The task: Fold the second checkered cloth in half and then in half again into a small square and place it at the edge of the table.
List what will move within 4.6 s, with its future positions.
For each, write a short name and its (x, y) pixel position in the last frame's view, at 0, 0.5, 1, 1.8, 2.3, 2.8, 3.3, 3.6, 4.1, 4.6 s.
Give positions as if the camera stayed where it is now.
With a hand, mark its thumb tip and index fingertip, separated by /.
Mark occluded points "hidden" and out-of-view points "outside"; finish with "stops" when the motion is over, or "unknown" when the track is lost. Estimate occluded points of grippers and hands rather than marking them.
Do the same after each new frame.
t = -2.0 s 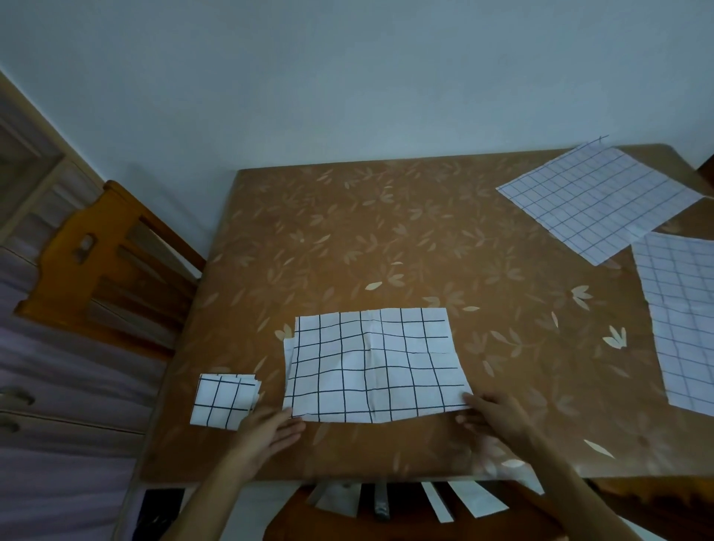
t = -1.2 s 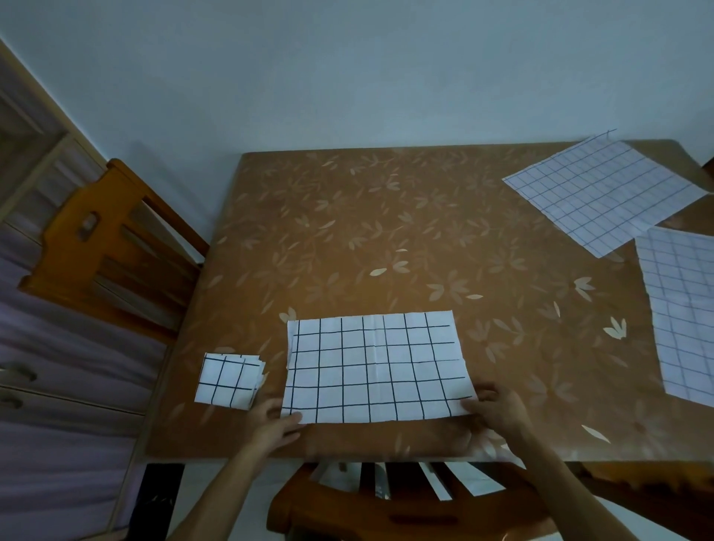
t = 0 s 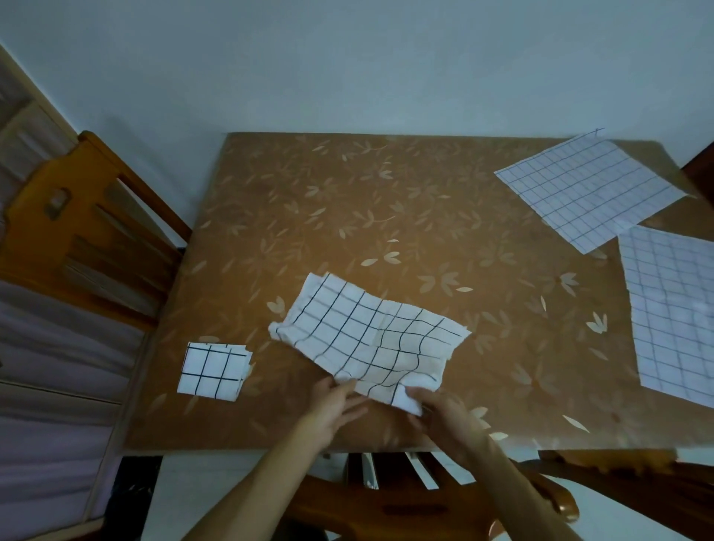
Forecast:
white checkered cloth: (374, 340) (364, 367) (366, 358) (357, 357) (352, 354) (349, 351) (346, 348) (346, 348) (346, 354) (340, 340)
left hand: (356, 381)/(356, 382) (327, 385)/(322, 375) (314, 409)/(336, 380) (314, 395)/(320, 389) (305, 385)/(298, 378) (321, 384)/(323, 358) (333, 383)/(317, 352) (327, 391)/(305, 356) (357, 405)/(342, 361) (327, 370)/(338, 343)
right hand: (407, 392)/(401, 394) (441, 385)/(440, 379) (432, 368)/(438, 354) (427, 378)/(427, 360) (404, 350)/(414, 361) (403, 341)/(402, 333) (355, 362)/(358, 334) (384, 351)/(389, 327) (396, 377)/(407, 365) (375, 350)/(379, 342)

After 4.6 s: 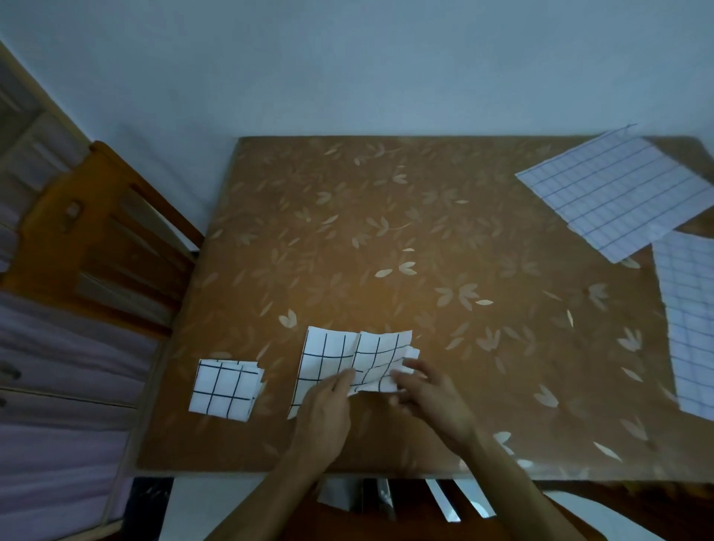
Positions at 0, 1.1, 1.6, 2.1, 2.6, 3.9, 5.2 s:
white checkered cloth: (355, 363) (395, 374) (377, 385) (370, 385) (362, 386) stops
left hand: (341, 392)/(352, 363) (343, 354)/(355, 336) (333, 365)/(342, 354) (357, 402)/(358, 372) (348, 408)/(337, 367) (344, 392)/(345, 383) (347, 416)/(352, 379)
right hand: (392, 374)/(395, 364) (444, 353)/(427, 344) (427, 359)/(418, 359) (406, 384)/(405, 351) (373, 388)/(383, 358) (385, 376)/(381, 377) (381, 379)/(378, 373)

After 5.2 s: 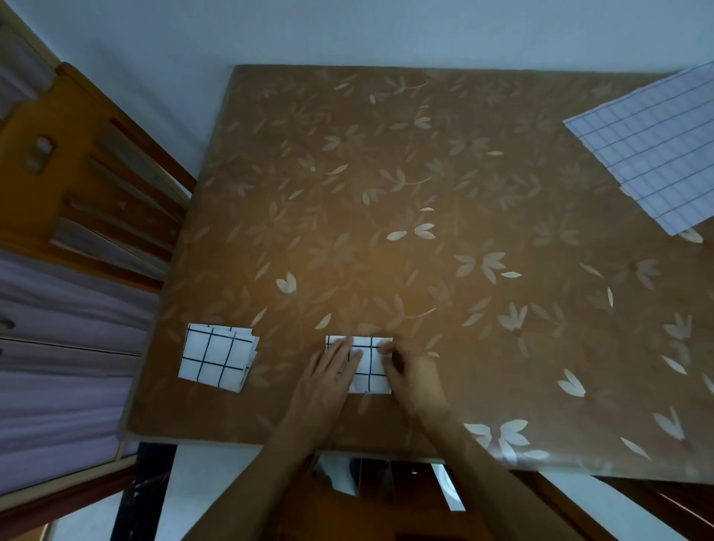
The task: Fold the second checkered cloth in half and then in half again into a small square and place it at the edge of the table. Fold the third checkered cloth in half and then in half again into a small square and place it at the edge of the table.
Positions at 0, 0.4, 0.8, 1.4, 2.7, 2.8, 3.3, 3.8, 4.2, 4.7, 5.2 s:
left hand: (348, 392)/(355, 353) (351, 391)/(348, 352) (344, 388)/(342, 349) (348, 382)/(342, 358) (379, 392)/(383, 380) (414, 401)/(413, 394) (683, 517)/(664, 500) outside outside outside outside
right hand: (388, 356)/(384, 349) (358, 375)/(363, 342) (360, 375)/(370, 339) (354, 372)/(360, 340) (494, 451)/(489, 429) (526, 468)/(516, 444) outside outside outside outside outside

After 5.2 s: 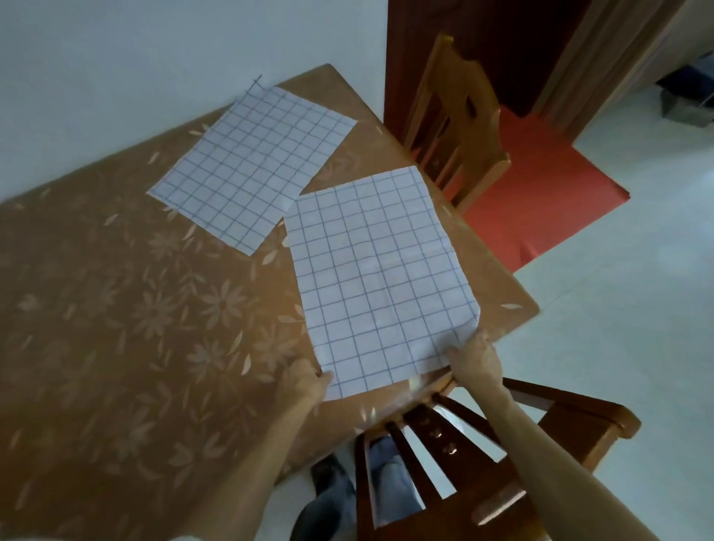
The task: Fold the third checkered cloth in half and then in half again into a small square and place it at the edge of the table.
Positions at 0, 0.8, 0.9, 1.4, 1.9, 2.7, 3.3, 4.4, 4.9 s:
white checkered cloth: (378, 281) (254, 346) (225, 363) (134, 419) (127, 413) (160, 364) (152, 365) (146, 373) (147, 388)
left hand: (330, 368)/(320, 390) (172, 483)/(171, 492) (139, 510)/(133, 510) outside outside (16, 390)/(19, 397) (16, 397)/(11, 406) (40, 481)/(41, 484) (50, 483)/(65, 474)
right hand: (453, 348)/(477, 340) (324, 404)/(342, 358) (299, 417)/(305, 368) (191, 481)/(192, 469) (225, 470)/(219, 468) (165, 302)/(180, 293) (173, 296)/(193, 290) (220, 364)/(230, 362) (207, 424)/(211, 421)

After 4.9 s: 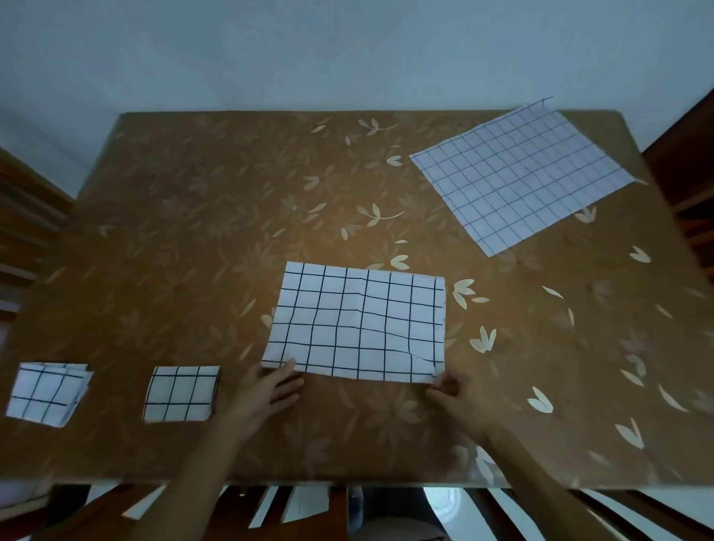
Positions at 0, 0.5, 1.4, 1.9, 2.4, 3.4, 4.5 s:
white checkered cloth: (358, 322) (356, 359) (367, 421) (354, 415) (348, 388) (352, 381) (351, 374)
left hand: (297, 363)/(292, 359) (343, 407)/(342, 407) (292, 449)/(293, 406) (303, 460)/(326, 438) (307, 420)/(297, 439) (297, 426)/(291, 415) (332, 399)/(332, 371)
right hand: (433, 392)/(439, 391) (388, 470)/(394, 460) (395, 482)/(385, 467) (399, 470)/(391, 441) (417, 464)/(417, 416) (414, 387)/(413, 390) (368, 386)/(365, 364)

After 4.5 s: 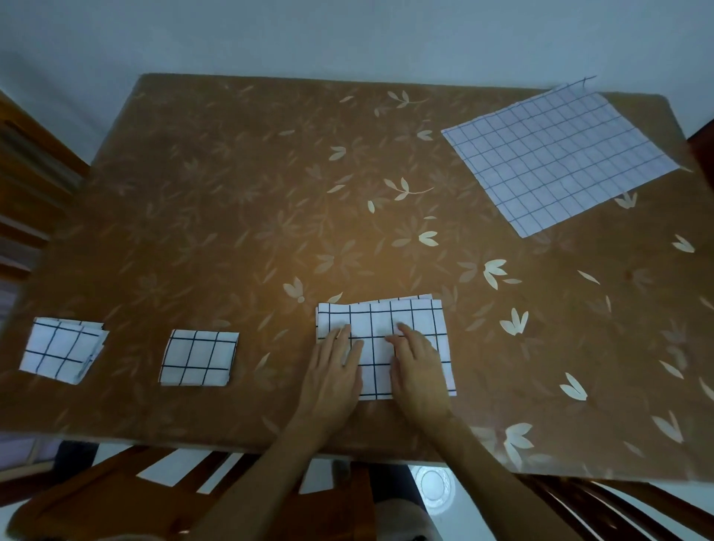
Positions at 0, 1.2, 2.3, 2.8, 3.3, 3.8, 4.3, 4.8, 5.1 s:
white checkered cloth: (382, 347) (382, 347) (392, 374) (380, 412) (383, 401) (390, 390) (387, 394) (386, 401) (381, 404)
left hand: (355, 372)/(356, 344) (313, 339)/(302, 322) (345, 420)/(349, 407) (337, 443)/(352, 431) (336, 421)/(338, 421) (340, 398)/(339, 402) (345, 403)/(340, 398) (353, 411)/(351, 416) (346, 404)/(340, 418)
right hand: (394, 360)/(391, 339) (411, 351)/(422, 319) (405, 426)/(395, 398) (426, 438)/(412, 416) (440, 419)/(433, 416) (444, 409)/(440, 411) (443, 406)/(443, 408) stops

